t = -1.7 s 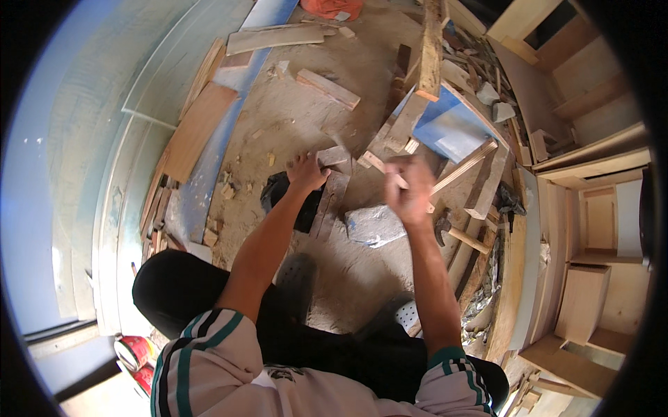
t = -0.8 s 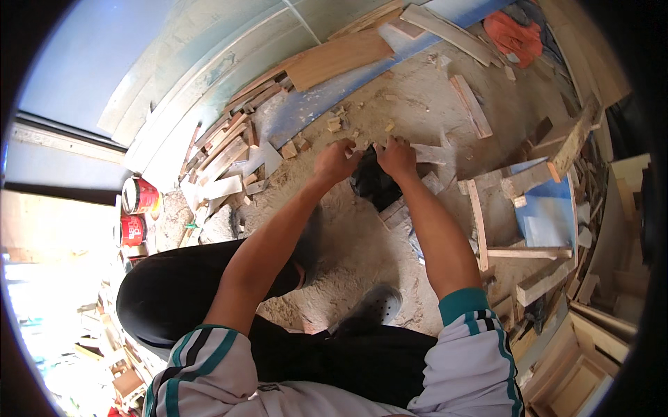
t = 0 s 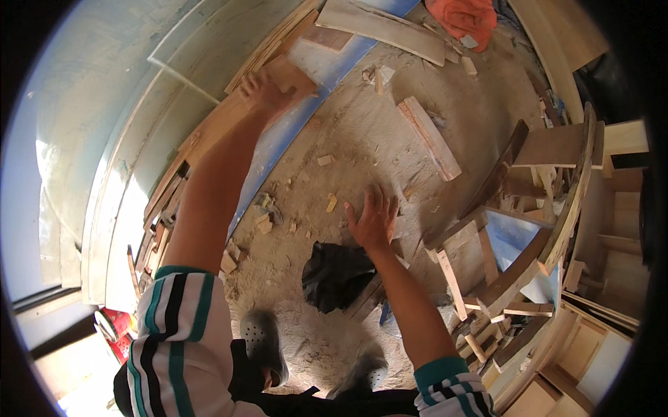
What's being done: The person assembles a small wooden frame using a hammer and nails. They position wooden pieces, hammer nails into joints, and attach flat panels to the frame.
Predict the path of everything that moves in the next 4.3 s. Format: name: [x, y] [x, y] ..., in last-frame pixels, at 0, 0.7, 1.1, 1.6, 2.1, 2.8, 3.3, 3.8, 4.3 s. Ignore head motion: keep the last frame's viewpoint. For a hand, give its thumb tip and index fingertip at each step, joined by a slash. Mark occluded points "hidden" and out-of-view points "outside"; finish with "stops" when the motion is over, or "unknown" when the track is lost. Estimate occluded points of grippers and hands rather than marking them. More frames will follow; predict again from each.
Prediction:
light plywood panel: [250, 109] [284, 146] [284, 146] [284, 146] [284, 146] [274, 146] [289, 174] [334, 249] [372, 313]
narrow wooden strip: [290, 40] [292, 40] [294, 44] [291, 48] [284, 68] stops
left hand: [293, 91]/[264, 70] [268, 75]/[266, 65] [266, 78]/[266, 64] [269, 82]/[261, 76] [260, 120]/[251, 100] [289, 157]/[297, 131] [274, 132]/[275, 114] [316, 152]/[314, 137] [361, 187]/[335, 158]
right hand: [351, 205]/[372, 188] [356, 209]/[371, 193] [356, 209]/[370, 193] [356, 209]/[370, 194] [351, 203]/[368, 189] [372, 252]/[390, 222] [374, 244]/[389, 216] [414, 223]/[421, 204] [433, 236]/[461, 214]

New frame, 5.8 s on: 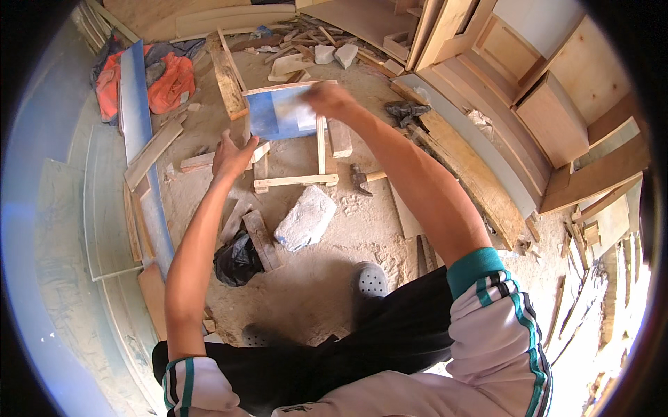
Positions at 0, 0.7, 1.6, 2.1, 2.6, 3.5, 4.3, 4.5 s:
wooden frame with blue panel: [284, 120] [267, 125] [267, 120] [269, 127] stops
long dark wooden beam: [423, 189] [423, 189] [423, 189] [423, 189] [423, 189] [435, 240] [458, 255] [458, 255]
claw hammer with wooden handle: [371, 177] [371, 177] [371, 177] [371, 177] [371, 177] [385, 171] stops
left hand: [254, 139]/[224, 132] [222, 151]/[205, 143] [339, 101]/[332, 89] [427, 188]/[423, 172] [400, 179]/[401, 167] [369, 183]/[371, 163] stops
right hand: [295, 108]/[311, 111] [296, 116]/[308, 138] [381, 118]/[382, 129] [492, 201]/[496, 205] [488, 222]/[494, 227] [433, 279]/[454, 272] [438, 283]/[453, 280] [417, 290]/[437, 291]

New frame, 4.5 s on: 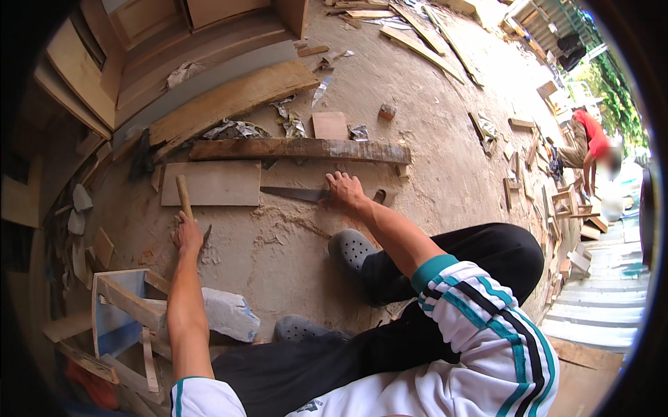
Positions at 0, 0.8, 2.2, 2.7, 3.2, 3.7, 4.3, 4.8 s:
claw hammer with wooden handle: [187, 208] [196, 224] stops
left hand: [194, 221]/[179, 212] [214, 236]/[201, 231] unknown

